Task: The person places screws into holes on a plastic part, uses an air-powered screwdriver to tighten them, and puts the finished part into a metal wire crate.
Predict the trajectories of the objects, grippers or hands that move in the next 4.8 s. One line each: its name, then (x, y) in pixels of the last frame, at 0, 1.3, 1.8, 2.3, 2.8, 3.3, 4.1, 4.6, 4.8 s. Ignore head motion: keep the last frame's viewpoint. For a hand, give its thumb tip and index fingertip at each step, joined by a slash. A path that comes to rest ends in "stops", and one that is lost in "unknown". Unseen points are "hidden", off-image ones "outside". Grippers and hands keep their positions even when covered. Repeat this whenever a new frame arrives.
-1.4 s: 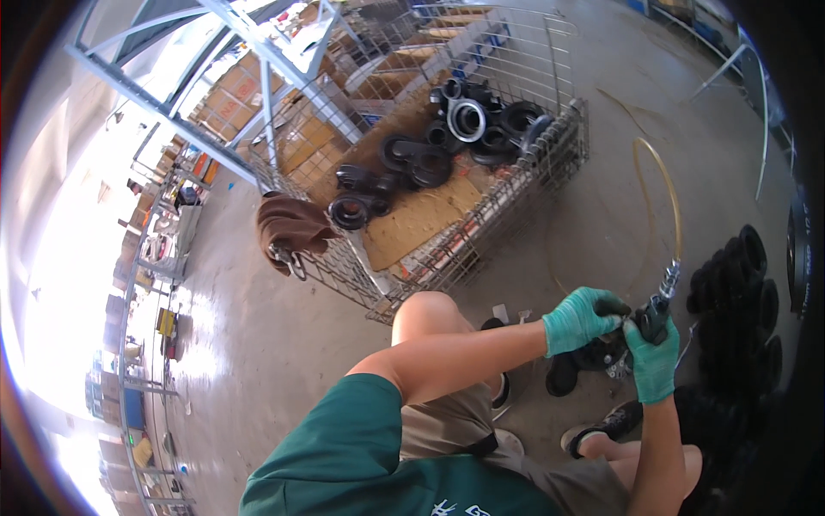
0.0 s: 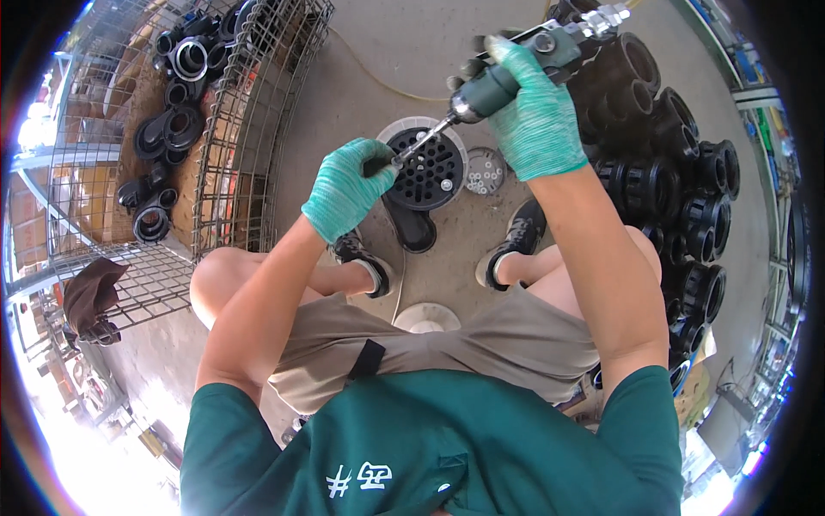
green air-powered screwdriver with hose: (516, 77) (406, 131) (399, 146) (388, 147) (393, 150) (385, 145) (472, 59) (444, 73) (443, 70)
left hand: (392, 169)/(391, 157) (411, 194)/(403, 140) (417, 195)/(407, 131) (415, 194)/(405, 137) (418, 192)/(411, 142) (414, 190)/(410, 161) (398, 182)/(397, 165) stops
right hand: (495, 45)/(494, 45) (362, 163)/(360, 132) (364, 179)/(357, 152) (353, 179)/(344, 159) (359, 179)/(349, 156) (353, 184)/(342, 158) (429, 66)/(434, 42) (405, 97)/(407, 75) (405, 94)/(406, 73)

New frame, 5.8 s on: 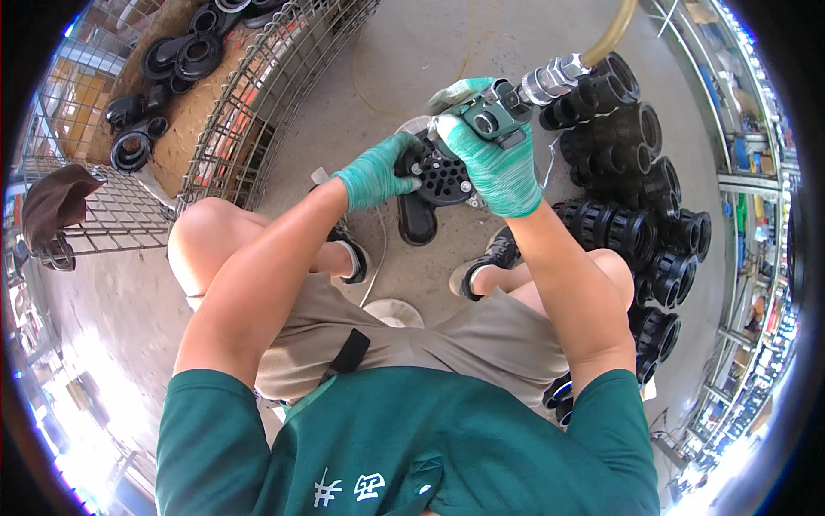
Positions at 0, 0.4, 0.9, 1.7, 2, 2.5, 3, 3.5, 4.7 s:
green air-powered screwdriver with hose: (495, 114) (477, 119) (456, 130) (509, 118) (475, 114) (447, 132) (456, 125) stops
right hand: (442, 123)/(449, 97) (424, 134)/(428, 109) (408, 151)/(409, 127) (455, 125)/(462, 98) (426, 128)/(428, 107) (402, 153)/(400, 132) (409, 148)/(410, 123) stops

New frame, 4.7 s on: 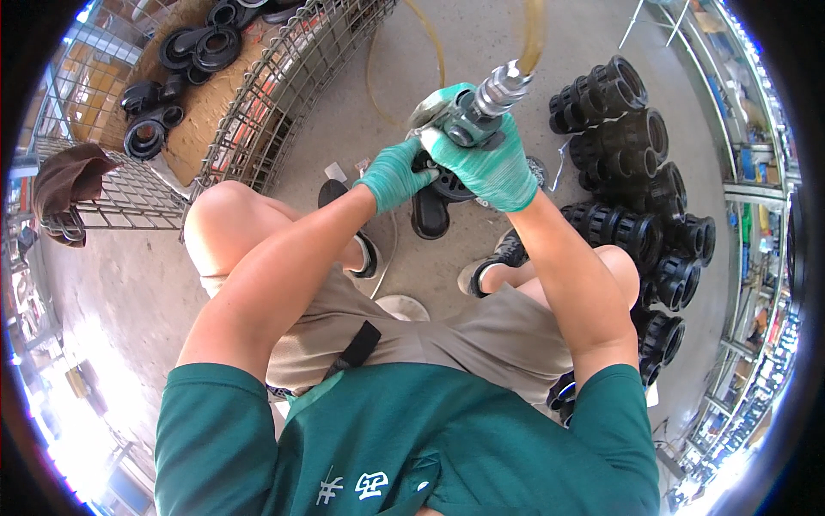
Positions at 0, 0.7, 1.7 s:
green air-powered screwdriver with hose: (470, 121) (570, 143) (538, 159)
left hand: (437, 174)/(435, 151) (467, 188)/(476, 171) (471, 190)/(478, 167)
right hand: (424, 140)/(424, 113) (523, 142)/(536, 118) (492, 160)/(497, 142)

